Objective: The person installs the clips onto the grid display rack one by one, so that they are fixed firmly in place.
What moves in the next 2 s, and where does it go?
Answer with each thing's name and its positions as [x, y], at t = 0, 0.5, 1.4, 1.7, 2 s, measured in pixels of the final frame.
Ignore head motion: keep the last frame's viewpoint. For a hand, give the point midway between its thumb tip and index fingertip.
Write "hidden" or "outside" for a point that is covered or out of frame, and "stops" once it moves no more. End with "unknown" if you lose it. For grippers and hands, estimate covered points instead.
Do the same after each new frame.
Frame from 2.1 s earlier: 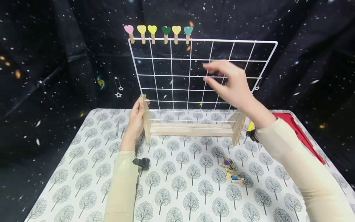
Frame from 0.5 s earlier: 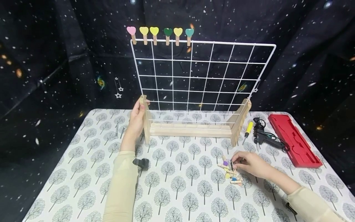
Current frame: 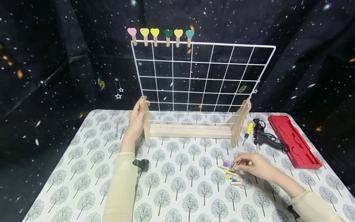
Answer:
dark green heart clip: [233, 167] [227, 129] [202, 43] stops
right hand: [230, 163] [223, 129] [203, 39] [201, 38] [198, 40]

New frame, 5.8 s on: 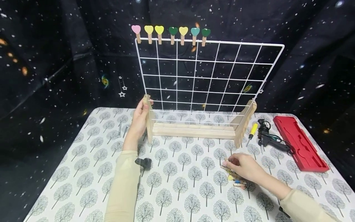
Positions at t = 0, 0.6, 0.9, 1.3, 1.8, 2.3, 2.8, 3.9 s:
purple heart clip: [226, 163] [228, 163] [231, 161] [230, 134] [221, 79] [225, 37] [218, 36] [217, 37]
right hand: [222, 161] [225, 163] [228, 158] [225, 135] [219, 81] [223, 32] [215, 31] [213, 32]

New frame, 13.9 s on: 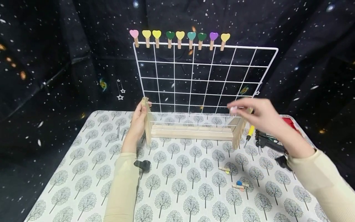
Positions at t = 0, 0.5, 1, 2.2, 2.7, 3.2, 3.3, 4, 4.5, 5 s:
white heart clip: [233, 112] [242, 34] [236, 42] stops
blue heart clip: [241, 184] [241, 184] [241, 184] [241, 184] [241, 184] [240, 183] [240, 182] [240, 183] [240, 172] [243, 110]
right hand: [228, 109] [239, 33] [232, 39] [230, 96] [228, 162] [235, 180] [234, 180] [234, 182] [235, 169] [238, 110]

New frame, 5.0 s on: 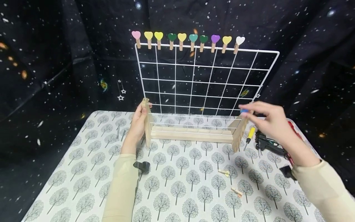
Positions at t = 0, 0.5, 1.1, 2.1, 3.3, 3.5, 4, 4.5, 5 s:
blue heart clip: [243, 112] [259, 49] [247, 45] stops
right hand: [238, 112] [256, 50] [246, 41] [246, 41] [230, 173] [230, 184] [230, 190] [231, 188] [232, 184]

